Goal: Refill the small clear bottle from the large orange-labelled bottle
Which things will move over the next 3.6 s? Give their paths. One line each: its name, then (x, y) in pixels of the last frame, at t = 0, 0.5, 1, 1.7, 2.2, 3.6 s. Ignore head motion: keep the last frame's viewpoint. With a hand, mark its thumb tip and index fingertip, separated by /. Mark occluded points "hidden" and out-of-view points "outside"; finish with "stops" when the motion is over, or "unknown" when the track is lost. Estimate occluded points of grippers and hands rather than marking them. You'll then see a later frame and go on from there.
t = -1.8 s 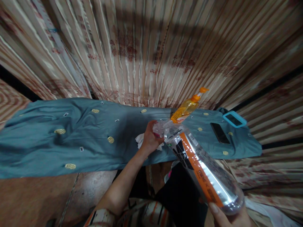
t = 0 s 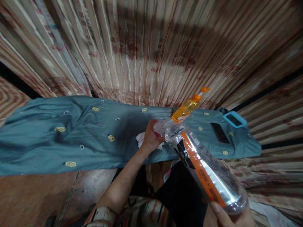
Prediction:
right hand: (211, 190)/(225, 176) (210, 189)/(225, 175) (209, 190)/(226, 176) (210, 190)/(223, 176) (209, 190)/(224, 175) (213, 202)/(222, 176)

